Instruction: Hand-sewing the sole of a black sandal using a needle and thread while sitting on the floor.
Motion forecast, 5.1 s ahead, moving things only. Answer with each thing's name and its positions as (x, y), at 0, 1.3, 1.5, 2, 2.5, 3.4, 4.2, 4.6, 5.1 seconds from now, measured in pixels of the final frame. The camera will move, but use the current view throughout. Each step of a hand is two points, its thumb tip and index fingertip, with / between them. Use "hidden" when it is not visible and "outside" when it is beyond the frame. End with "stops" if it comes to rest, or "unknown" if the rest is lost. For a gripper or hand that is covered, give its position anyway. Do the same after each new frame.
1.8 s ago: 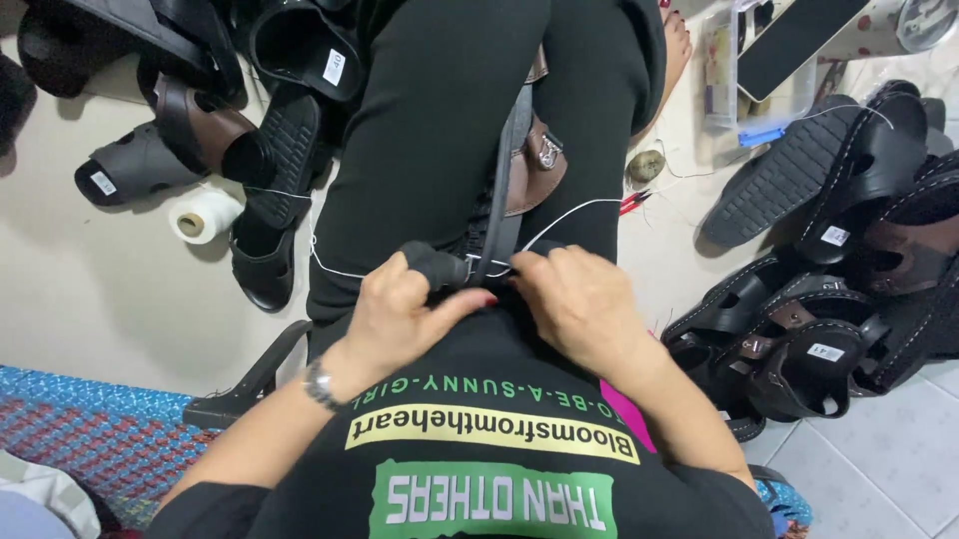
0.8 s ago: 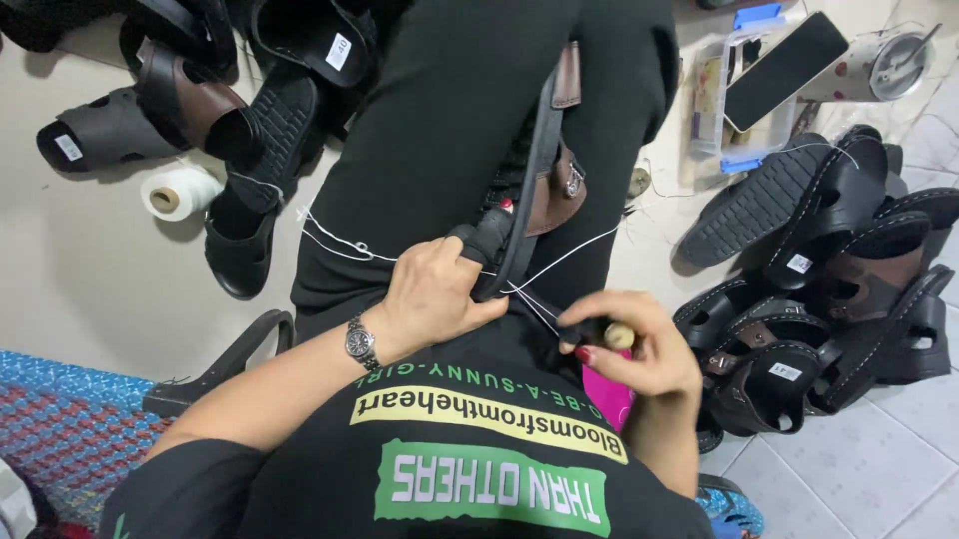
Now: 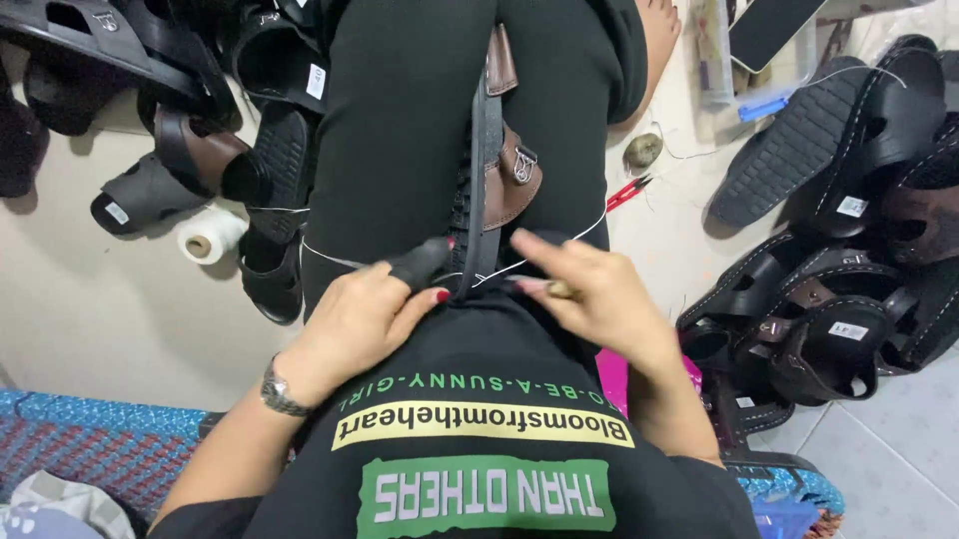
brown-strapped sandal with buckle: (491, 165) (511, 159) (506, 160) (512, 158) (500, 155) (515, 169) (504, 164) stops
wooden-handled sewing awl: (551, 286) (554, 267) (547, 266) (518, 256) (511, 264) (575, 234) (582, 272) (593, 297) (650, 215)
white sewing thread: (491, 275) (492, 269) (492, 269) (466, 288) (461, 258) (501, 271) (507, 255) (516, 272) (507, 253)
left hand: (432, 298)/(406, 295) (468, 290)/(481, 183) (475, 291)/(480, 184) (435, 334)/(438, 317) (486, 304)/(464, 276) (498, 302)/(458, 276) (423, 282)/(406, 264) (453, 292)/(474, 250) (380, 307)/(339, 329)
right hand: (543, 283)/(534, 250) (547, 282)/(516, 249) (550, 284)/(514, 246) (515, 286)/(523, 265) (514, 278)/(494, 258) (543, 242)/(543, 242) (564, 278)/(571, 220) (552, 300)/(547, 296) (605, 211)/(620, 193)

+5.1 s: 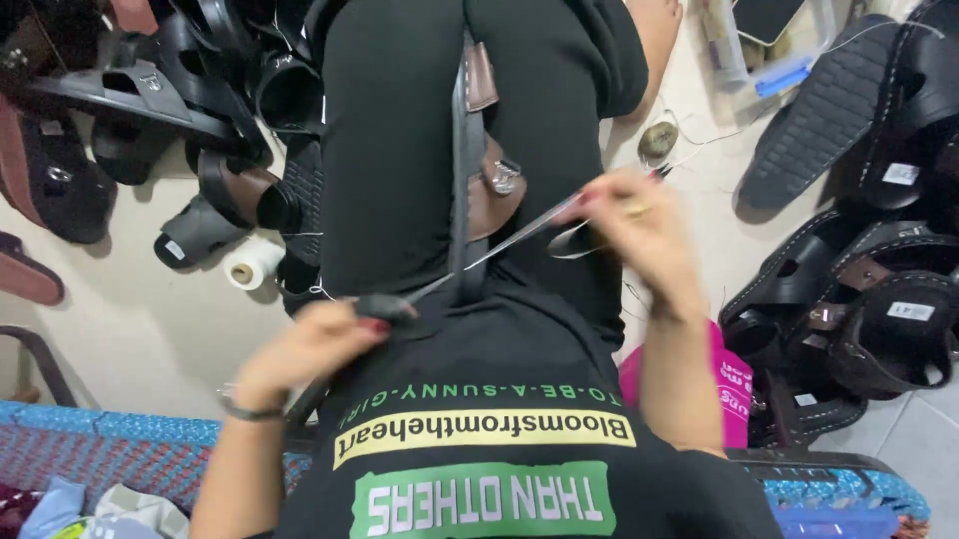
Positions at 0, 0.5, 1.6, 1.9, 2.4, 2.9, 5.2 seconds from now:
brown-strapped sandal with buckle: (479, 168) (478, 166) (491, 170) (495, 163) (481, 157) (498, 156) (482, 110)
wooden-handled sewing awl: (629, 208) (540, 264) (517, 260) (537, 260) (570, 261) (576, 267) (684, 167)
red thread snips: (659, 172) (659, 172) (659, 172) (659, 172) (659, 172) (659, 172) (627, 164)
white sewing thread: (487, 258) (480, 266) (457, 279) (473, 264) (494, 253) (506, 254) (534, 196)
left hand: (366, 319)/(328, 342) (463, 302)/(458, 181) (433, 293)/(440, 273) (480, 292)/(444, 252) (480, 297)/(437, 216) (491, 291)/(454, 210) (600, 410)/(563, 379)
right hand: (581, 207)/(595, 187) (546, 285)/(502, 248) (512, 277)/(504, 252) (560, 300)/(516, 255) (553, 246)/(545, 235) (545, 265)/(536, 256) (602, 169)/(634, 165)

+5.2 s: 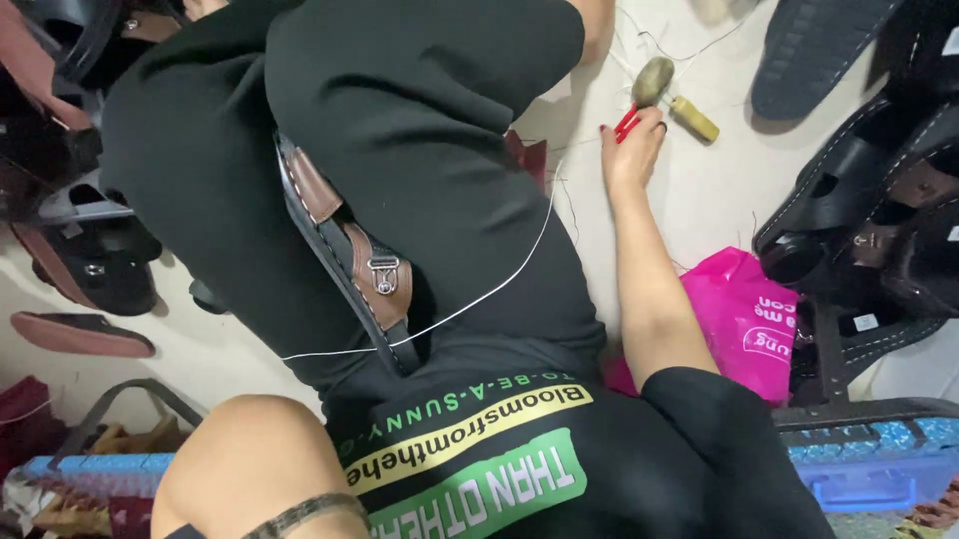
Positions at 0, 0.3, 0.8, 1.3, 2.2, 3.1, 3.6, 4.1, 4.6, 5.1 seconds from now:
brown-strapped sandal with buckle: (348, 258) (348, 258) (348, 258) (348, 258) (348, 258) (348, 258) (369, 226) outside stops
red thread snips: (628, 123) (628, 174) (465, 355) (448, 345) (498, 302) (447, 286) (420, 277) outside (604, 195) hidden
white sewing thread: (450, 317) (486, 306) (416, 397) (407, 379) (341, 376) (270, 371) (248, 339) (180, 266) hidden hidden
left hand: outside (483, 379)/(427, 365) (529, 496)/(502, 466) (540, 469)/(509, 453) (299, 387)/(280, 364) (383, 345)/(360, 377) (201, 335)/(112, 341) (199, 275)/(176, 275) (209, 317)/(180, 311) (185, 244)/(177, 285)
right hand: (603, 130)/(641, 116) (615, 190)/(623, 170) (465, 362)/(442, 331) (440, 348)/(420, 336) (495, 319)/(472, 288) (392, 336)/(402, 324) (409, 310)/(434, 266) outside (687, 133)/(709, 106) (683, 131)/(690, 120)

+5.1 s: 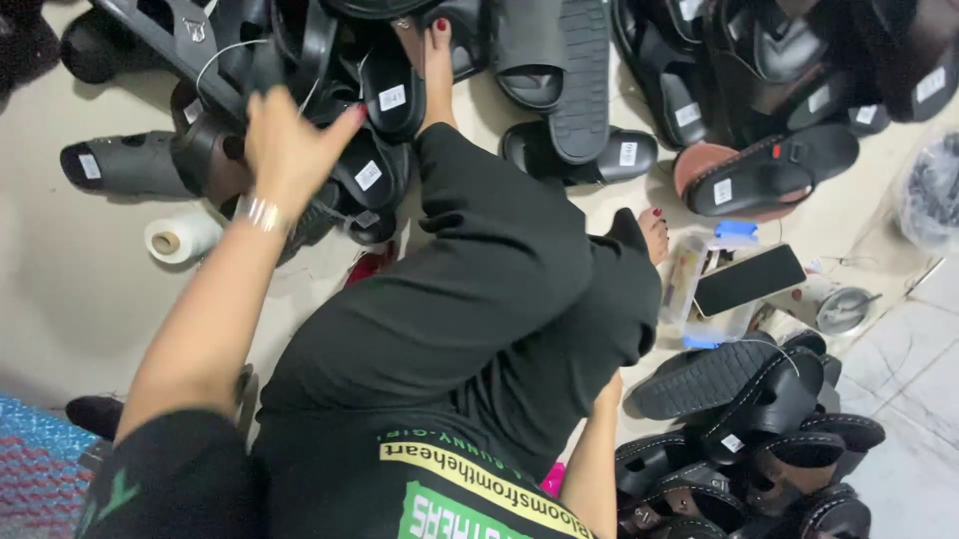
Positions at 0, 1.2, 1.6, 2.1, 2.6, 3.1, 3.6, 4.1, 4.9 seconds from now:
black sandal with buckle: hidden (628, 391) (574, 286) (582, 293) (592, 298) stops
wooden-handled sewing awl: hidden hidden (574, 383) (608, 421) (590, 408) (585, 402) (586, 394) (580, 394) (581, 401)
white sewing thread: hidden (381, 360) (381, 360) (421, 316) (455, 280) (439, 270) (438, 266) (436, 268) (436, 341)
left hand: (354, 112)/(293, 116) (492, 447)/(507, 366) (512, 388)/(508, 322) (443, 254)/(389, 236) (485, 399)/(554, 303) (492, 401)/(547, 309) (499, 399)/(550, 315) (505, 400)/(548, 316) (466, 438)/(497, 430)
right hand: (604, 355)/(608, 353) (744, 399)/(758, 368) (547, 342)/(568, 315) (600, 430)/(609, 381) (573, 413)/(552, 374) (574, 409)/(546, 374) (576, 407)/(546, 373) (572, 403)/(539, 371) (528, 449)/(516, 435)

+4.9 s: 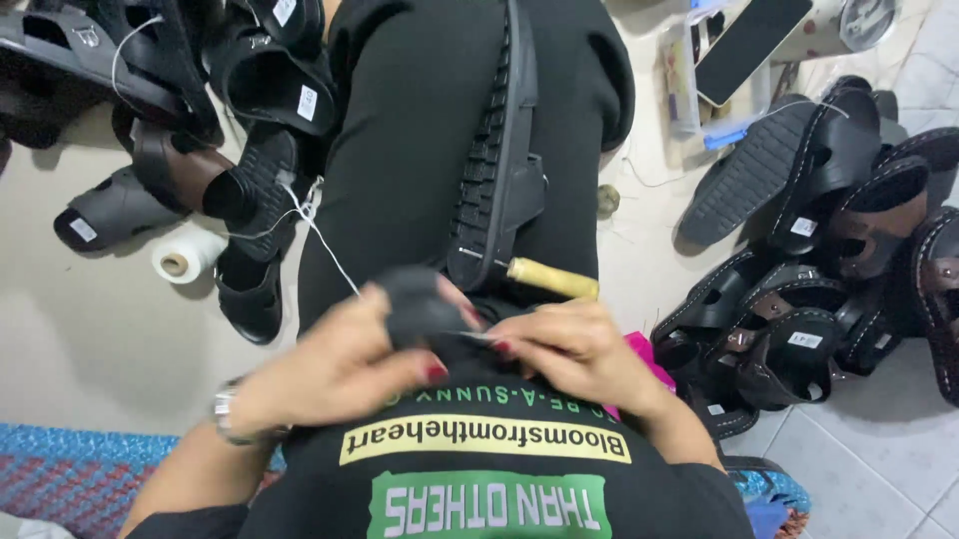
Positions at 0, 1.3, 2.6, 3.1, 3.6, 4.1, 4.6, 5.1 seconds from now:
black sandal with buckle: (502, 150) (505, 142) (567, 159) (567, 159) (567, 159) (526, 151) (524, 142) (533, 145)
wooden-handled sewing awl: (548, 277) (578, 314) hidden (887, 327) (598, 268) (569, 254) (538, 255) (525, 248)
white sewing thread: (352, 284) (517, 273) (545, 256) (457, 246) (487, 263) (487, 263) (493, 269) (490, 254)
left hand: (431, 368)/(462, 347) (504, 293)/(460, 262) unknown
right hand: (512, 348)/(494, 340) (535, 310)/(540, 288) (907, 298)/(918, 291) (837, 334)/(907, 290) (575, 282)/(555, 243) (560, 278)/(524, 244) (534, 275)/(536, 248) (538, 257)/(529, 246)

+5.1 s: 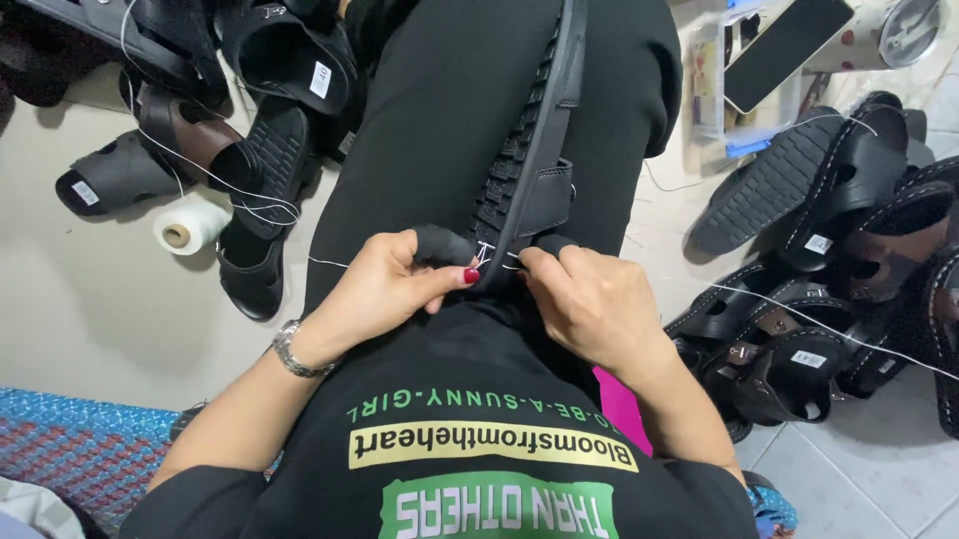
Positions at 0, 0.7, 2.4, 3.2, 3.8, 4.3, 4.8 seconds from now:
black sandal with buckle: (536, 150) (527, 145) (524, 152) (524, 152) (531, 149) (534, 140) (532, 129)
wooden-handled sewing awl: (521, 258) (599, 290) hidden (586, 269) (569, 269) (538, 243) hidden
white sewing thread: (487, 258) (514, 267) (510, 271) (503, 258) (487, 265) (479, 268) (500, 249)
left hand: (467, 274)/(470, 252) (504, 304)/(474, 195) (380, 244)/(381, 201) (380, 318)/(343, 325) (479, 299)/(512, 182) (443, 294)/(448, 278) (504, 276)/(472, 234)
right hand: (534, 267)/(526, 254) (555, 288)/(574, 253) unknown

